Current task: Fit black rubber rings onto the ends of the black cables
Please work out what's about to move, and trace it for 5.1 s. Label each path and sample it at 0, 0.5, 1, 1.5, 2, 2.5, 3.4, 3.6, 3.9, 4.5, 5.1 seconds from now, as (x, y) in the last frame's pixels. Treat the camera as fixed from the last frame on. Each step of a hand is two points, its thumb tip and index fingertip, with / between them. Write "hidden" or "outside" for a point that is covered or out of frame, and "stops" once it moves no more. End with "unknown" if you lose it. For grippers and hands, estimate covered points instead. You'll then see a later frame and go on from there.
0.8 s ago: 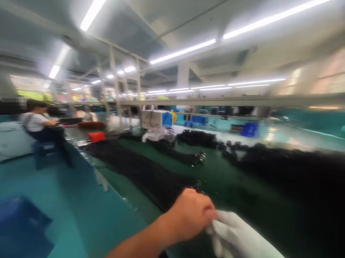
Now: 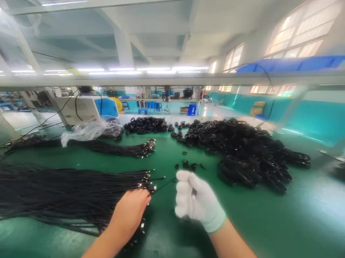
black cable: (163, 186) (162, 227) (173, 206) (168, 229) (161, 227) (172, 211) (160, 230) (173, 203) (169, 207) (152, 243) (151, 242)
left hand: (150, 198)/(151, 205) (156, 203)/(154, 204) (154, 222)/(155, 229) (149, 200)/(151, 209) (158, 221)/(153, 221) (143, 206)/(146, 210) (145, 204)/(148, 213) (145, 210)/(148, 215) (156, 224)/(156, 235) (150, 219)/(147, 220) (147, 217)/(150, 217)
right hand: (189, 176)/(180, 182) (164, 215)/(146, 222) (174, 186)/(172, 193) (173, 217)/(156, 216) (159, 217)/(150, 211) (173, 196)/(160, 189) (158, 215)/(147, 205) (174, 184)/(165, 176) (166, 192)/(160, 183) (144, 240)/(137, 238) (147, 236)/(135, 243)

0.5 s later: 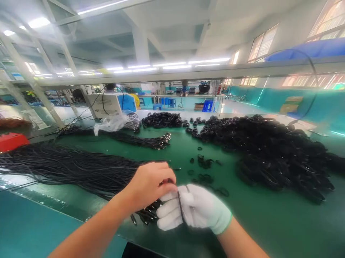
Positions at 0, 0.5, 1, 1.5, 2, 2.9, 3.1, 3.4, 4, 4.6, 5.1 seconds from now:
black cable: (181, 206) (190, 191) (185, 210) (179, 207) (188, 195) (178, 209) (189, 190) (185, 192) (171, 218) (170, 217) (169, 213)
left hand: (175, 186)/(172, 186) (171, 203)/(172, 210) (167, 185)/(168, 193) (175, 202)/(171, 202) (161, 189)/(163, 193) (163, 187)/(166, 195) (163, 193)/(165, 198) (173, 205)/(173, 214) (168, 199)/(166, 200) (165, 197)/(168, 198) (164, 211)/(166, 206)
right hand: (183, 195)/(166, 199) (193, 172)/(190, 179) (192, 197)/(176, 195) (177, 197)/(168, 192) (192, 180)/(178, 174) (178, 195)/(167, 186) (191, 172)/(182, 165) (184, 177)/(178, 170) (165, 214)/(158, 212) (168, 210)/(157, 214) (165, 229)/(157, 244)

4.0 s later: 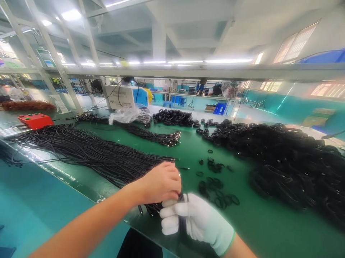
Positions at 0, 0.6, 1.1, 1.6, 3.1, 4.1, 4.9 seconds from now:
black cable: (182, 215) (182, 214) (181, 210) (184, 219) (184, 203) (186, 199) (229, 176)
left hand: (179, 196)/(177, 197) (177, 194)/(179, 195) (174, 207)/(177, 203) (176, 210)/(185, 209) (178, 187)/(184, 185) (177, 188)/(180, 185) (184, 179)/(186, 181)
right hand: (178, 210)/(170, 207) (181, 207)/(169, 209) (178, 225)/(169, 238) (182, 244)/(175, 257) (183, 201)/(172, 195) (183, 198)/(172, 193) (225, 168)/(217, 162)

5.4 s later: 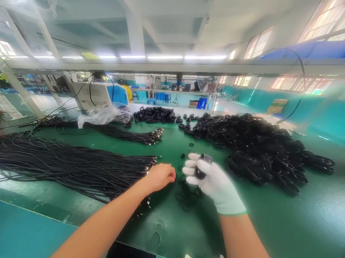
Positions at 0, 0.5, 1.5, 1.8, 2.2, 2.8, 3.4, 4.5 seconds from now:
black cable: (202, 167) (184, 171) (171, 184) (168, 189) (176, 185) (171, 186) (164, 182) (163, 179)
thin black rubber ring: (176, 177) (171, 175) (163, 190) (167, 203) hidden hidden hidden hidden
left hand: (173, 179)/(174, 180) (172, 175)/(171, 178) (159, 205)/(168, 174) (163, 208)/(165, 189) (162, 191)/(162, 198) (166, 179)/(176, 170) (169, 172)/(165, 168) (164, 182)/(161, 185)
right hand: (197, 162)/(193, 157) (173, 173)/(178, 165) (163, 198)/(163, 172) (160, 199)/(166, 167) (168, 205)/(163, 180) (168, 199)/(157, 189) (170, 170)/(161, 166) (159, 190)/(156, 178)

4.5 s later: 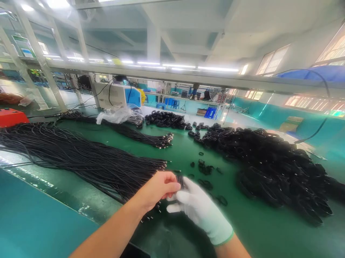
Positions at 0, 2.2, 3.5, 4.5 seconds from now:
black cable: hidden (107, 162) (178, 208) (174, 200)
left hand: (180, 186)/(176, 189) (111, 161)/(111, 158) (184, 199)/(185, 196) (179, 193)/(179, 194)
right hand: (176, 193)/(171, 182) (192, 179)/(194, 169) unknown

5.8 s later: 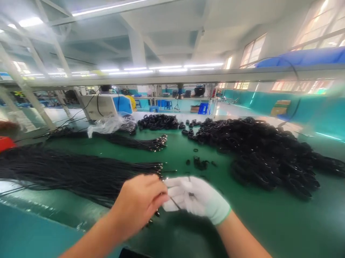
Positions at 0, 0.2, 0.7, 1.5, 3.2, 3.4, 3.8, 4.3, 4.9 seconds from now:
black cable: (176, 203) (175, 208) (186, 188) (181, 195) (172, 202) (179, 192) (173, 192) (164, 219) (163, 222)
left hand: (167, 197)/(166, 202) (169, 181)/(168, 184) (165, 203)/(166, 208) (157, 205)/(158, 212) unknown
right hand: (181, 182)/(168, 185) (176, 198)/(156, 201) (186, 171)/(186, 176) (181, 179)/(177, 179) (173, 186)/(164, 179) (181, 175)/(173, 168) (164, 188)/(161, 182) (157, 212)/(151, 209) (159, 214)/(151, 215)

